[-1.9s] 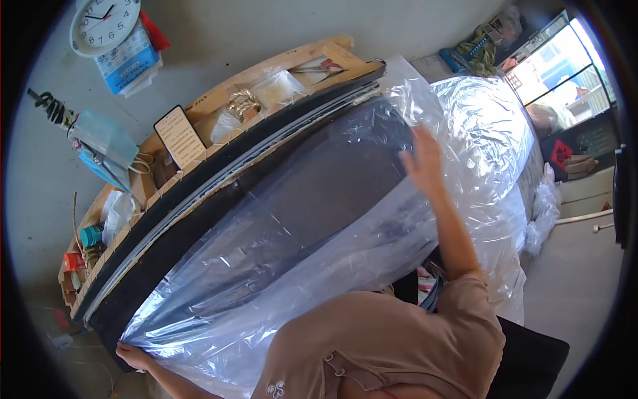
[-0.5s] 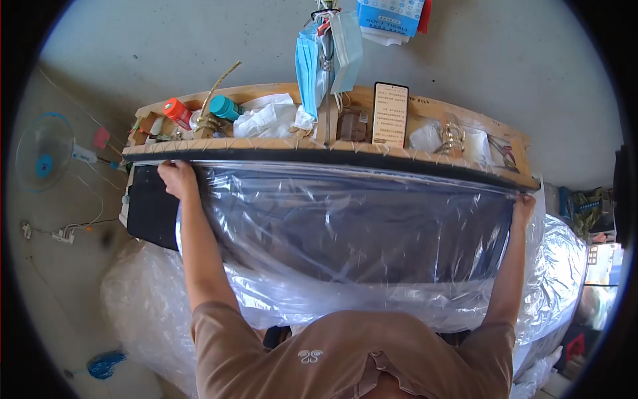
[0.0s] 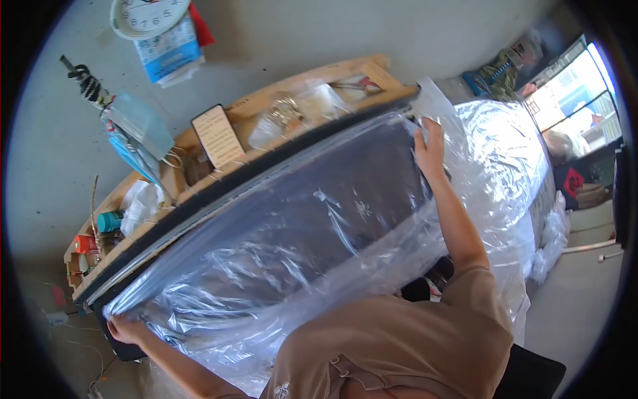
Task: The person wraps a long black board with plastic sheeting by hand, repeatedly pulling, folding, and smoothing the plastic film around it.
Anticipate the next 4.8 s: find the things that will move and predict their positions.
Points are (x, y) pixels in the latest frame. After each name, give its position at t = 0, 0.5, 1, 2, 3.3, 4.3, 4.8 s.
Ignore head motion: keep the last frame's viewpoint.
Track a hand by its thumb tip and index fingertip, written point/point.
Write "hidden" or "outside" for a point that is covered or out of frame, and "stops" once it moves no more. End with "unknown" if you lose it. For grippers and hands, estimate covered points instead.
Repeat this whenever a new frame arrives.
clear plastic sheet: (304, 244) (338, 257) (348, 264) (331, 284) (286, 260) (322, 300) (331, 300)
left hand: (111, 312)/(110, 316) (144, 341)/(143, 344) (204, 337)/(202, 335) (188, 349)/(186, 348) (139, 262)/(133, 265) (308, 281)/(290, 258) (289, 239)/(293, 231)
right hand: (420, 129)/(425, 118) (398, 171)/(404, 148) (384, 212)/(387, 183) (384, 177)/(389, 163) (381, 108)/(386, 118) (350, 274)/(351, 273) (349, 272)/(346, 254)

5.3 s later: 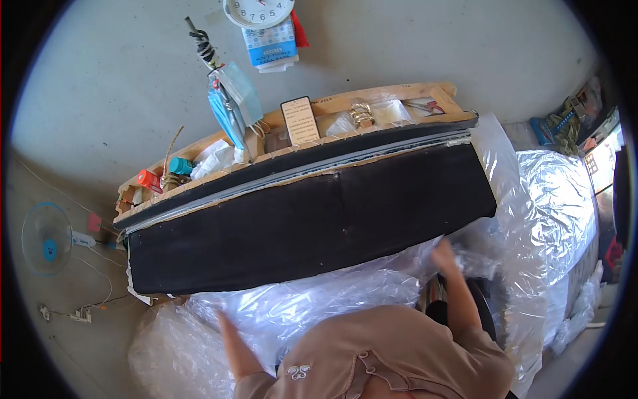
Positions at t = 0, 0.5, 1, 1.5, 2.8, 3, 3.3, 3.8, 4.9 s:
clear plastic sheet: (319, 294) (270, 332) (552, 261) (452, 268) (461, 251) (466, 246) (473, 248) (475, 233) (480, 239)
left hand: (219, 307)/(220, 305) (298, 318)/(300, 304) (436, 271)/(436, 269) (201, 241)/(207, 235) (320, 235)/(302, 211) (307, 221)/(287, 201) (302, 214)/(282, 197) (306, 210)/(285, 194) (305, 209)/(285, 193)
right hand: (429, 250)/(428, 250) (318, 283)/(311, 273) (604, 241)/(609, 230) (517, 144)/(512, 126) (496, 182)/(502, 173) (516, 263)/(516, 262) (515, 254)/(514, 252) (519, 216)/(519, 218) (530, 199)/(524, 201)

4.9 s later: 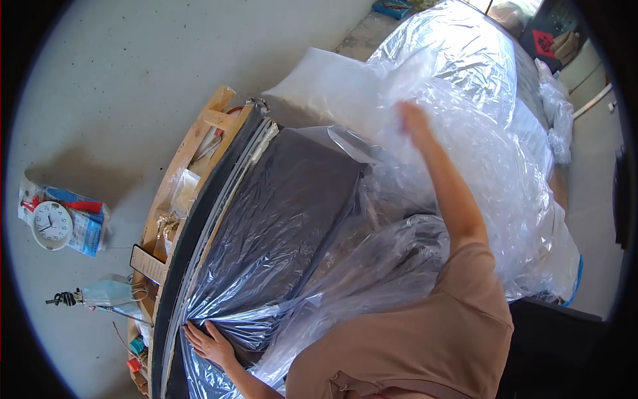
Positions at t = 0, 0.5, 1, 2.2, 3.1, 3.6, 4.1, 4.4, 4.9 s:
clear plastic sheet: (364, 224) (367, 231) (374, 245) (359, 300) (347, 269) (320, 290) (265, 308) (201, 379) (239, 339)
left hand: (206, 324)/(187, 323) (207, 324)/(187, 324) (207, 324)/(186, 324) (150, 229)/(169, 217) (136, 253)/(143, 249) (134, 299)/(141, 292) (128, 342)/(127, 335) outside (218, 394)/(212, 392)
right hand: (404, 108)/(400, 116) (391, 136)/(389, 133) (484, 59)/(474, 54) (345, 282)/(342, 276) (458, 133)/(455, 125) (503, 42)/(499, 29) (283, 377)/(266, 375) (250, 331)/(208, 307) (355, 293)/(348, 272)

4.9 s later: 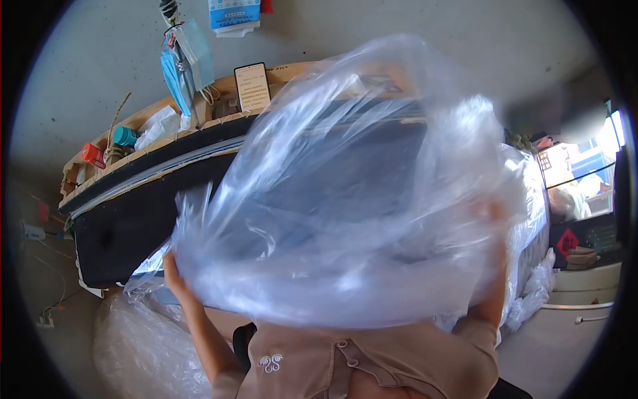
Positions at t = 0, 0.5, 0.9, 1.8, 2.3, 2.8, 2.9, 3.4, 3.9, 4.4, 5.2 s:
clear plastic sheet: (344, 209) (316, 234) (296, 227) (227, 242) (229, 232) (232, 231) (233, 226) (261, 227) (346, 226) (350, 220) (351, 235)
left hand: (175, 261)/(171, 253) (169, 273)/(175, 278) (173, 241)/(163, 237) (133, 221)/(136, 227) (132, 213)/(136, 212) (126, 213)/(135, 215) (125, 214)/(134, 214) (130, 215)/(134, 217) (126, 223)/(125, 222) (121, 230)/(119, 226) (114, 285)/(110, 280)
right hand: (464, 229)/(462, 218) (385, 157)/(390, 138) (407, 148)/(404, 145) (189, 239)/(173, 215) (158, 261)/(140, 241) (156, 242)/(143, 231) (161, 251)/(141, 232) (203, 238)/(194, 227) (429, 187)/(438, 174) (415, 166)/(425, 156) (400, 176)/(401, 166)

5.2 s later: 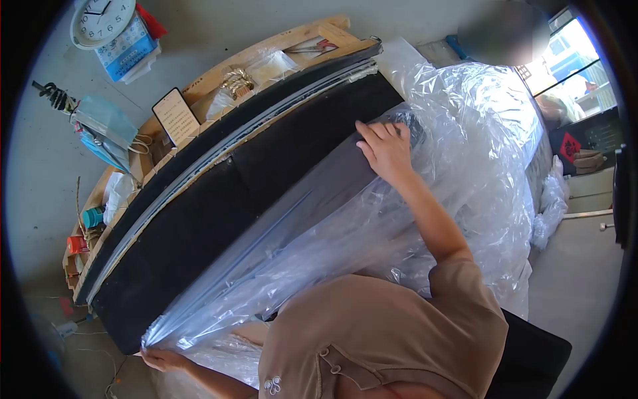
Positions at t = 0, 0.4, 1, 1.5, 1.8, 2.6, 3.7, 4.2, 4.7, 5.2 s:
clear plastic sheet: (329, 229) (249, 252) (240, 222) (280, 216) (292, 248) (288, 254) (311, 243) (265, 236) (252, 230) (264, 236)
left hand: (144, 350)/(139, 346) (125, 312)/(125, 309) (108, 262)/(105, 268) (140, 285)/(135, 291) (150, 296)/(136, 286) (163, 279)/(163, 280) (173, 324)/(171, 322) (139, 276)/(137, 272) (129, 239)/(126, 244) (138, 327)/(135, 331)
right hand: (363, 146)/(361, 134) (361, 89)/(362, 86) (352, 54)/(366, 55) (341, 104)/(337, 94) (267, 210)/(259, 197) (298, 260)/(292, 248) (337, 145)/(339, 132) (340, 91)/(342, 89) (341, 59)/(351, 72) (347, 102)/(336, 99)

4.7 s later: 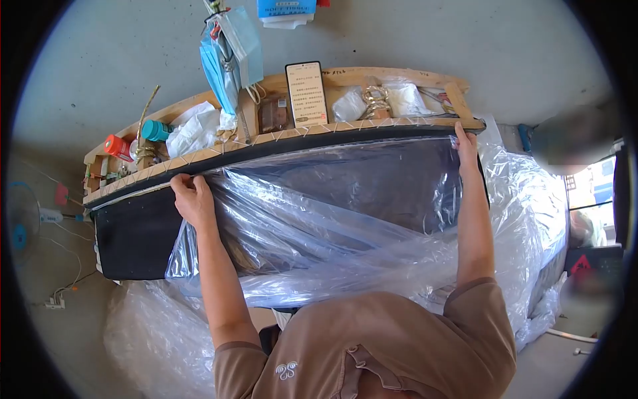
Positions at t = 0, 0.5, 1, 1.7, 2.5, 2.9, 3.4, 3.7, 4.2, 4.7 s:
clear plastic sheet: (339, 229) (319, 236) (301, 264) (325, 266) (346, 272) (349, 334) (378, 265) (358, 259) (274, 265) (248, 303)
left hand: (195, 176)/(188, 179) (151, 266)/(144, 268) (155, 318)/(154, 306) (275, 254)/(275, 248) (252, 255)/(249, 252) (56, 322)/(46, 315) (132, 261)/(130, 260) (139, 228)/(133, 226) (126, 231)/(131, 240) (128, 230)/(132, 237)
right hand: (459, 122)/(460, 135) (453, 161)/(445, 153) (444, 175)/(439, 176) (428, 247)/(426, 243) (321, 269)/(309, 235) (536, 156)/(534, 153) (470, 204)/(479, 191) (476, 179)/(482, 178) (259, 293)/(257, 287) (332, 355)/(342, 327)

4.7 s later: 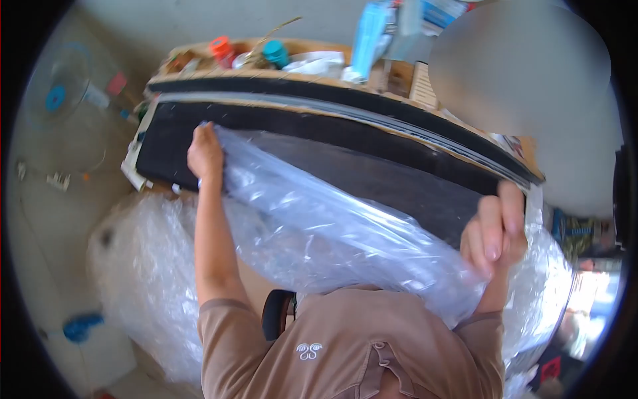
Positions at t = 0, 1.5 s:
clear plastic sheet: (354, 224) (429, 242)
left hand: (210, 124)/(207, 135) (170, 143)/(164, 146)
right hand: (484, 248)/(488, 229) (500, 270)/(511, 264)

